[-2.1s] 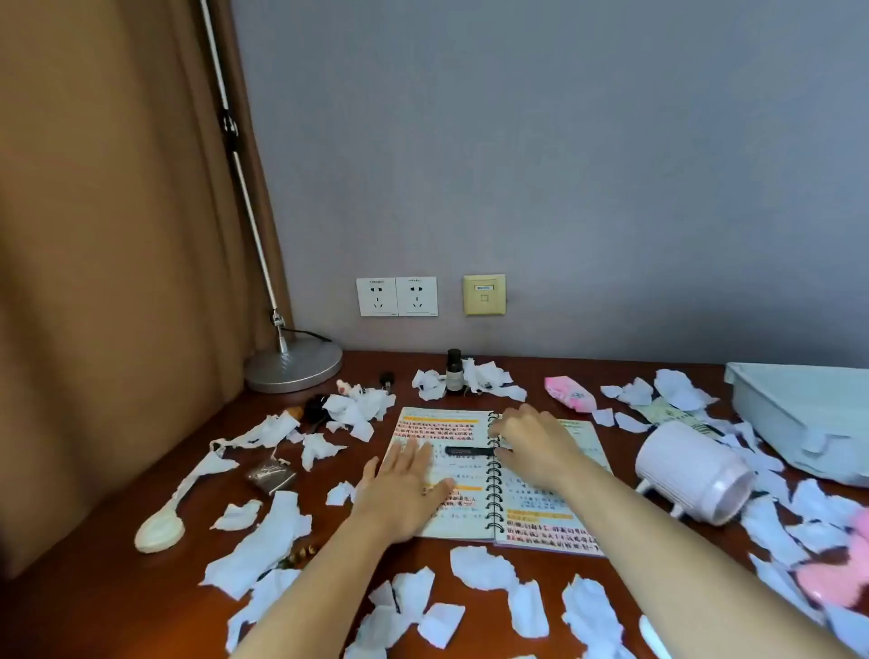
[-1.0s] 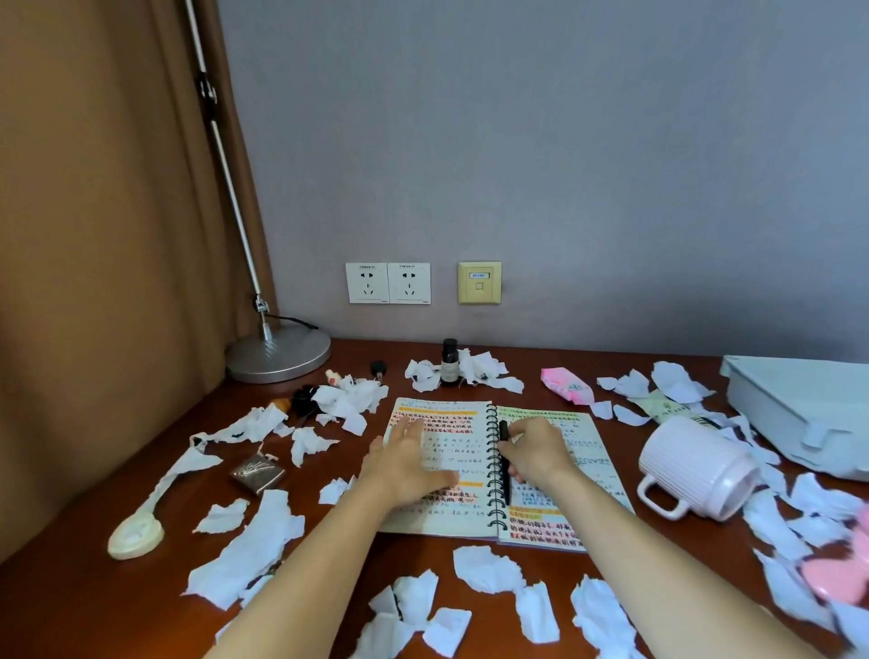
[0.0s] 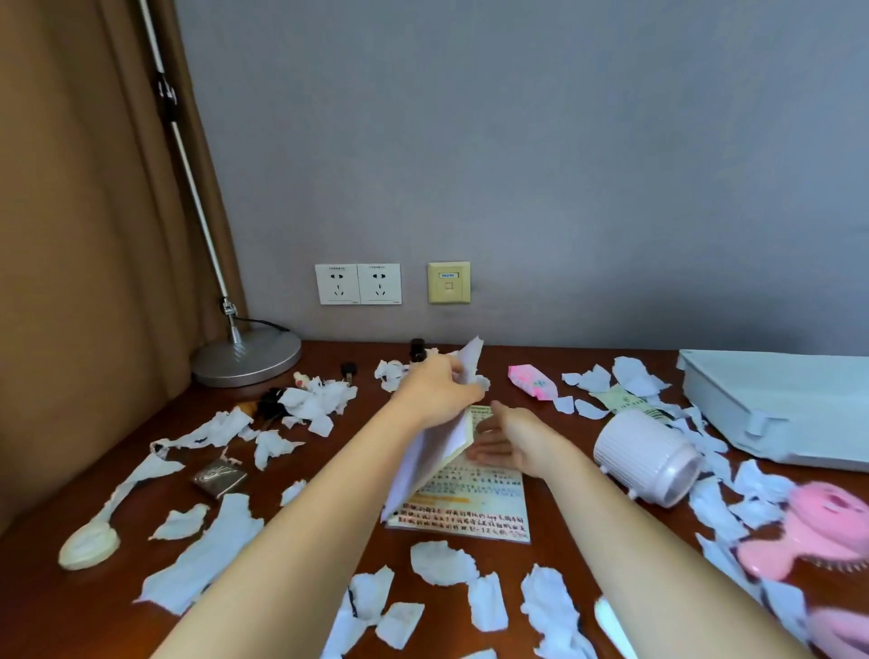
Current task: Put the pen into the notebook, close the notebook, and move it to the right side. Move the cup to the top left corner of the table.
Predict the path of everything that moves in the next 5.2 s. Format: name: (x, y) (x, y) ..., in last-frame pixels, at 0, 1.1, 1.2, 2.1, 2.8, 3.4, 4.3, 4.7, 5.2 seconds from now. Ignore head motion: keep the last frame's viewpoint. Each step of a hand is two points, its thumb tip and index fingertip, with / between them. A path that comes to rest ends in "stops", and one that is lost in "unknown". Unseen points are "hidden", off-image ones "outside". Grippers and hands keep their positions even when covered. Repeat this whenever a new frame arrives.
spiral notebook: (455, 469) (439, 465) (444, 454) (721, 435) outside outside outside outside outside
left hand: (484, 386)/(472, 391) (433, 411)/(393, 409) (442, 408)/(416, 410) (695, 406)/(631, 328) outside outside outside outside (664, 479)/(629, 424)
right hand: (488, 405)/(474, 432) (463, 452)/(479, 417) (467, 444)/(482, 412) (713, 376)/(726, 347) outside outside outside outside (659, 438)/(633, 393)

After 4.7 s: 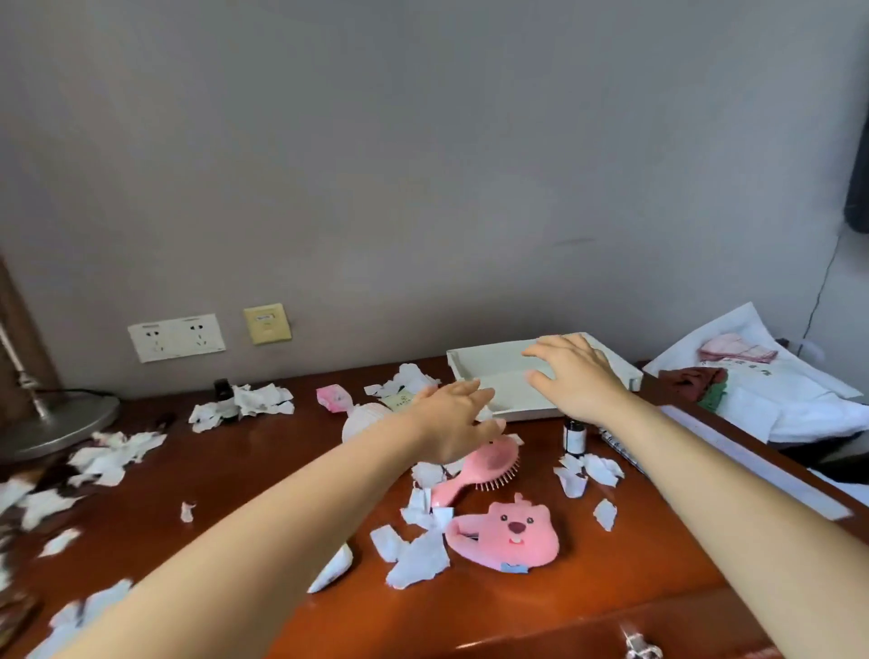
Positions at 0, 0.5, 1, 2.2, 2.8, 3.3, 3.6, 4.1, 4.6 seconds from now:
pale pink ribbed mug: (364, 423) (379, 440) (383, 443) (315, 457) (130, 448) outside outside outside outside
left hand: (503, 416)/(493, 381) (339, 449)/(339, 415) (348, 473)/(335, 452) (289, 474)/(283, 471) (92, 471)/(82, 469) outside outside outside outside
right hand: (527, 365)/(521, 344) (364, 421)/(359, 391) (351, 442)/(352, 406) (298, 473)/(300, 405) (109, 470)/(115, 379) outside outside outside outside

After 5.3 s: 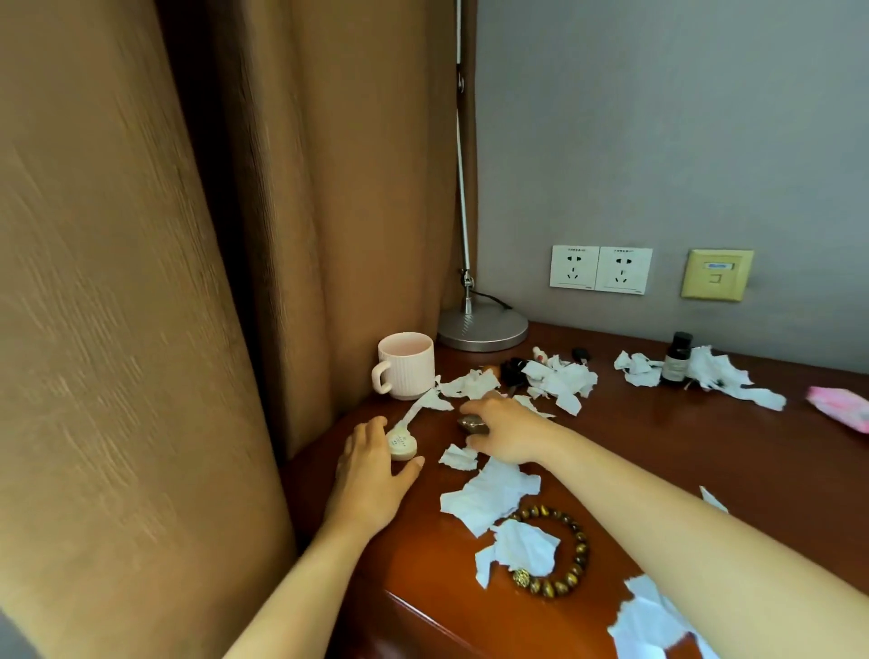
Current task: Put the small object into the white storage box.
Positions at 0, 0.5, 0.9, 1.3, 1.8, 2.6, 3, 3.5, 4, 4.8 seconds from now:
small round cream case: (401, 444) (401, 445) (392, 441) (397, 443) (419, 442) (593, 453) outside outside outside outside
silver metal lighter: (474, 424) (469, 425) (476, 428) (484, 423) (528, 393) (675, 417) outside outside outside outside
left hand: (417, 450)/(386, 412) (416, 447)/(400, 422) (414, 445)/(396, 425) (422, 438)/(400, 425) (436, 441)/(419, 407) (617, 445)/(584, 398) outside outside outside outside
right hand: (467, 434)/(458, 401) (469, 435)/(464, 408) (480, 433)/(463, 413) (485, 439)/(476, 413) (517, 394)/(510, 377) (657, 402)/(660, 398) outside outside outside outside

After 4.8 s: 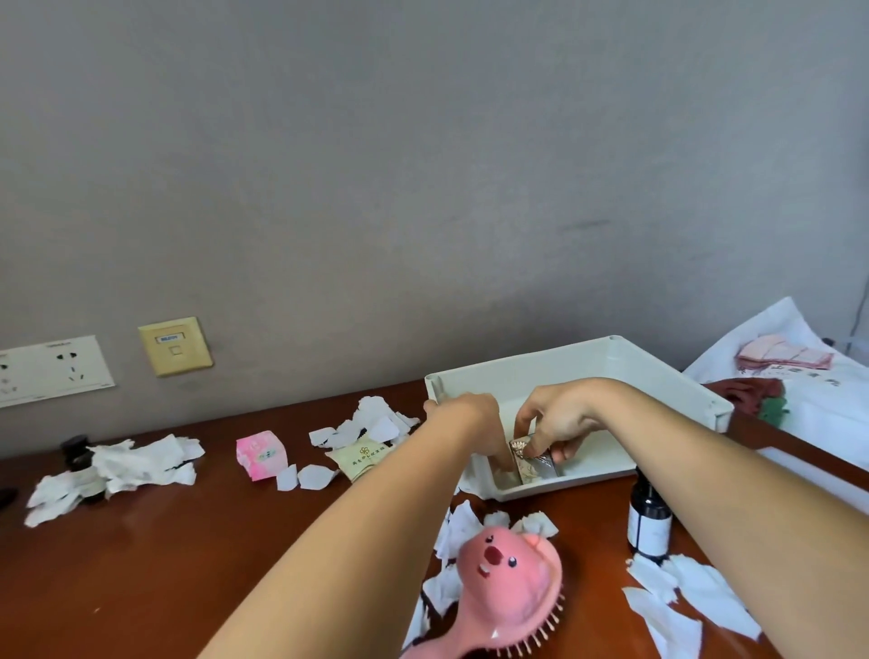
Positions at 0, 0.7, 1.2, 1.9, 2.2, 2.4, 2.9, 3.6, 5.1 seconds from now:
small round cream case: (498, 440) (497, 474) stops
pink cartoon hairbrush: (500, 590) (500, 590) (500, 590) (495, 567) (522, 582) (534, 596) (445, 476) (492, 365) (496, 405)
pink plush hair clip: outside outside outside outside outside outside outside (557, 356) (562, 429)
left hand: (519, 462)/(486, 434) (489, 416)/(489, 415) (470, 618)/(454, 551) (465, 628)/(437, 630) (473, 649)/outside (481, 655)/outside (411, 533)/(407, 560) (479, 384)/(469, 385) (465, 383)/(463, 376)
right hand: (527, 452)/(519, 445) (525, 428)/(503, 417) outside/(537, 641) outside outside outside outside (548, 362)/(565, 339) (536, 388)/(544, 380)

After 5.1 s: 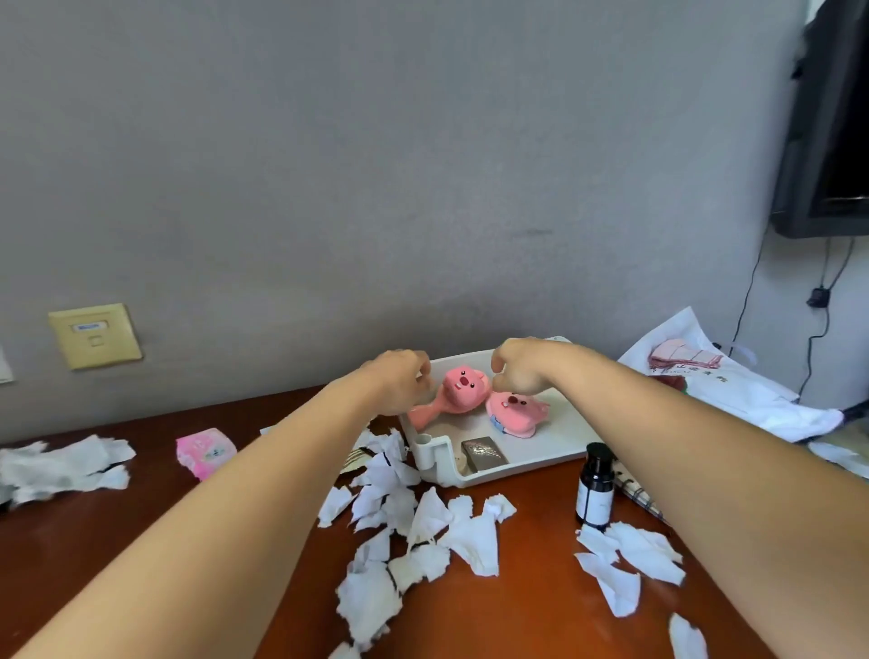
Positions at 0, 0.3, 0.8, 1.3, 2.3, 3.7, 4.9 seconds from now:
small dark bottle with white label: (595, 486) (595, 486) (595, 486) (594, 492) (527, 485) (567, 442) (516, 428)
pale green sachet: (356, 459) (356, 459) (356, 459) (356, 459) (333, 446) (424, 379) (470, 417)
left hand: (429, 376)/(425, 370) (403, 399)/(399, 390) (381, 540)/(374, 507) (353, 574)/(337, 518) (336, 451)/(264, 437) (405, 358)/(408, 369) (447, 405)/(446, 402)
right hand: (496, 381)/(501, 373) (472, 420)/(467, 400) (511, 553)/(493, 505) (593, 466)/(576, 431) (503, 465)/(515, 465) (555, 430)/(562, 419) (498, 422)/(503, 404)

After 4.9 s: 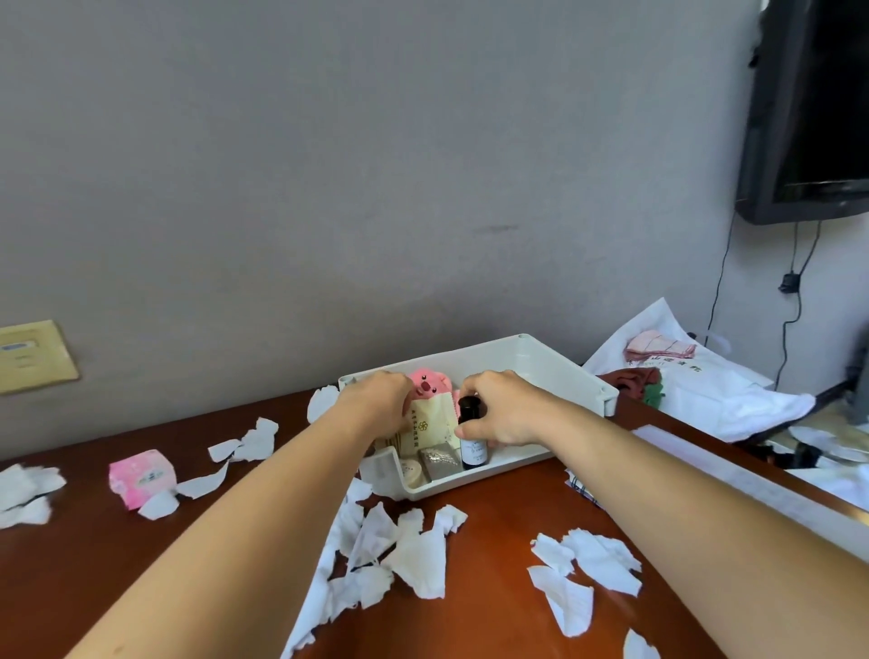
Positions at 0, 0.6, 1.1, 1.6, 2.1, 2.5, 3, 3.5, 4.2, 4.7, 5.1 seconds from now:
pale green sachet: (428, 423) (400, 430) stops
white earbuds case: outside outside outside outside outside outside outside outside (328, 499) (563, 364) (587, 368)
brown bead bracelet: hidden hidden hidden hidden hidden hidden hidden hidden hidden (469, 391) (542, 403)
left hand: (403, 412)/(403, 408) (308, 458)/(315, 438) outside outside unknown
right hand: (452, 427)/(459, 408) (402, 478)/(404, 454) outside outside outside outside outside outside (302, 493)/(285, 448) (554, 354)/(556, 342) (577, 361)/(587, 348)

